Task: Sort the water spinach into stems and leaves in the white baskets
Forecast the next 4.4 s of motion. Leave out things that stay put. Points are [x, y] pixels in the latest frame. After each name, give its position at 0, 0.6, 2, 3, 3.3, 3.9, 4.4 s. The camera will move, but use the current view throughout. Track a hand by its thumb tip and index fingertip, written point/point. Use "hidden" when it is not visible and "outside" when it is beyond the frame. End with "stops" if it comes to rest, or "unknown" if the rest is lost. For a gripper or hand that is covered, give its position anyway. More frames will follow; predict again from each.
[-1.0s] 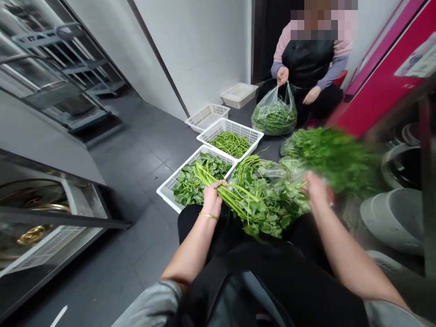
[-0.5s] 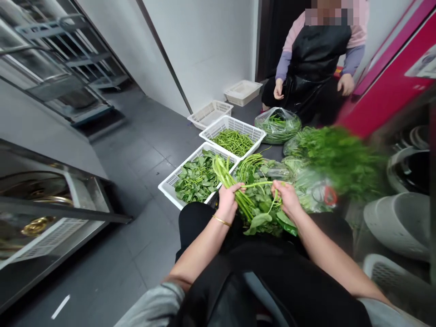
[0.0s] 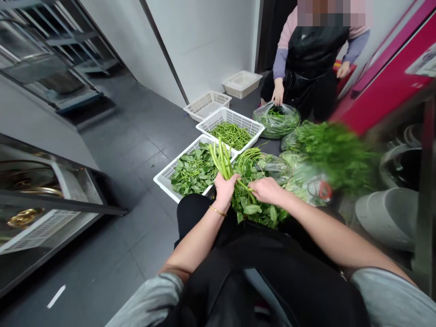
bunch of water spinach: [233, 184] [241, 188] [224, 194] [224, 192] [227, 192] [233, 192] [231, 193]
left hand: [240, 175]/[232, 174] [247, 186]/[240, 180] [219, 175]/[218, 173] [221, 176]/[219, 174] [225, 177]/[223, 175] [236, 180]/[233, 178] [225, 179]/[222, 177]
right hand: [251, 192]/[254, 193] [251, 204]/[253, 209] [298, 185]/[290, 182] [307, 166]/[303, 174] [261, 193]/[265, 191] [273, 180]/[284, 183] [303, 167]/[301, 180]

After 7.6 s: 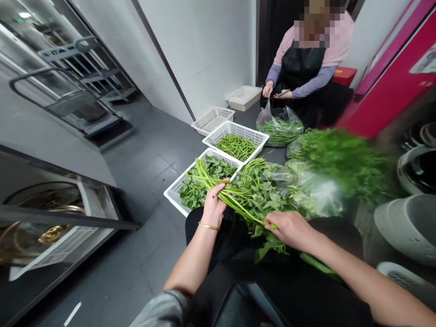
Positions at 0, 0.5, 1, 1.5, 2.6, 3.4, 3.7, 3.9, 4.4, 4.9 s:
bunch of water spinach: [235, 202] [234, 207] [228, 203] [225, 205] [234, 206] [214, 205] [219, 207] [224, 206] [231, 210] [228, 206]
left hand: [225, 185]/[222, 183] [233, 195]/[229, 192] [224, 187]/[223, 185] [218, 194]/[217, 191] [228, 191]/[228, 194] [213, 195]/[214, 197] [211, 192]/[210, 194] [213, 191]/[213, 191] [231, 195]/[228, 191] [236, 196]/[231, 194]
right hand: [270, 226]/[269, 228] [249, 202]/[249, 204] [282, 194]/[277, 186] [268, 201]/[266, 199] [270, 178]/[269, 185] [212, 181]/[216, 181] [247, 209]/[254, 216] [265, 209]/[264, 200] [269, 198]/[264, 196] [288, 189]/[279, 186]

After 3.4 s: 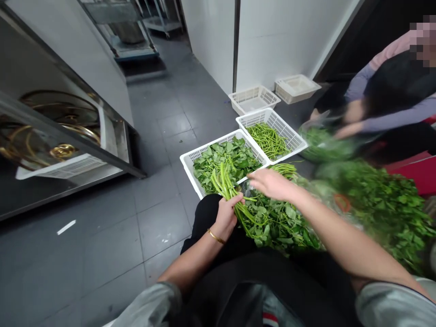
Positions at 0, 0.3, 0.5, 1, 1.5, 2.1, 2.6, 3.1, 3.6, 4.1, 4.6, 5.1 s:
bunch of water spinach: [240, 205] [243, 208] [253, 213] [264, 224] [265, 220] [260, 225] [262, 223] [261, 222] [270, 223] [257, 216] [262, 229] [267, 224]
handful of water spinach stem pieces: hidden hidden hidden hidden hidden hidden hidden hidden hidden [345, 243] [334, 228] [288, 220]
left hand: [244, 195]/[242, 196] [241, 188]/[239, 190] [248, 191]/[246, 191] [271, 209]/[267, 201] [280, 214]/[272, 208] [272, 205]/[266, 200] [273, 206]/[265, 202] [275, 208]/[266, 203] [289, 222]/[279, 221] [252, 191]/[249, 193] [263, 205]/[258, 203] [279, 214]/[281, 211]
right hand: [249, 179]/[250, 178] [282, 231]/[281, 237] [300, 239]/[299, 226] [312, 231]/[304, 223] [342, 233]/[329, 222] [367, 246]/[360, 219] [325, 226]/[309, 229] [296, 224]/[293, 224] [289, 231]/[291, 231] [325, 235]/[322, 240] [327, 230]/[323, 239] [290, 241]/[291, 244]

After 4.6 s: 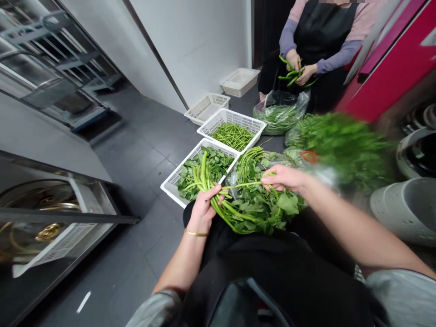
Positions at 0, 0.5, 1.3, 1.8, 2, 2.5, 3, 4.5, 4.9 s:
bunch of water spinach: [221, 203] [226, 198] [209, 206] [225, 203] [223, 202] [228, 203] [230, 199] [224, 192] [219, 182]
handful of water spinach stem pieces: [270, 174] [244, 187] [292, 189] [285, 182] [314, 171] [262, 192] [246, 193] hidden [241, 150]
left hand: [220, 185]/[218, 185] [230, 185]/[237, 183] [180, 192]/[184, 196] [224, 190]/[224, 188] [222, 187]/[222, 186] [226, 189]/[227, 188] [239, 192]/[239, 191] [226, 183]/[228, 178] [224, 172]/[225, 167]
right hand: [262, 179]/[271, 188] [248, 202]/[255, 204] [280, 189]/[272, 185] [270, 181]/[268, 187] [312, 158]/[308, 167] [253, 185]/[255, 194] [238, 198]/[242, 204] [229, 189]/[234, 190] [242, 152]/[251, 156]

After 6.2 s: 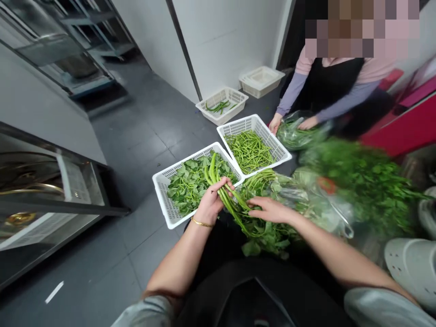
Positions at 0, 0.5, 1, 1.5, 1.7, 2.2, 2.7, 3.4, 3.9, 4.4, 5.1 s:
bunch of water spinach: [230, 203] [235, 229] [247, 237] [248, 238] [223, 233] [228, 232] [237, 238] [243, 234] [249, 234] [220, 219] [204, 222]
left hand: [228, 179]/[229, 181] [244, 206]/[242, 205] [264, 223]/[260, 219] [260, 227]/[253, 225] [228, 201]/[225, 204] [226, 199]/[223, 200] [245, 217]/[241, 215] [248, 214]/[244, 217] [248, 217]/[245, 217] [230, 213]/[230, 213] [198, 208]/[198, 208]
right hand: [250, 208]/[248, 205] [301, 242]/[291, 211] [279, 239]/[270, 229] [288, 200]/[282, 198] [326, 222]/[323, 215] [269, 261]/[263, 259] [333, 205]/[323, 210] [317, 210]/[317, 215] [295, 212]/[291, 220] [270, 187]/[272, 186] [200, 168]/[199, 163]

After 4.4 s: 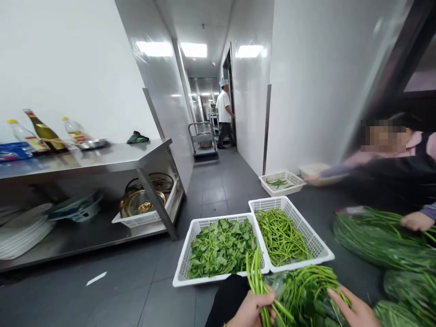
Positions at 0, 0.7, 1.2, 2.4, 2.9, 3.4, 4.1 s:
bunch of water spinach: [262, 295] [247, 287] [280, 311] [281, 323] [283, 325] outside [257, 294]
left hand: [276, 294]/[274, 296] [247, 266]/[245, 267] [294, 296]/[291, 289] [289, 297]/[282, 295] [295, 303]/[288, 304] outside [256, 266]/[253, 267]
right hand: [329, 292]/[332, 296] [262, 229]/[260, 224] [291, 300]/[286, 303] outside outside outside [328, 285]/[324, 285]

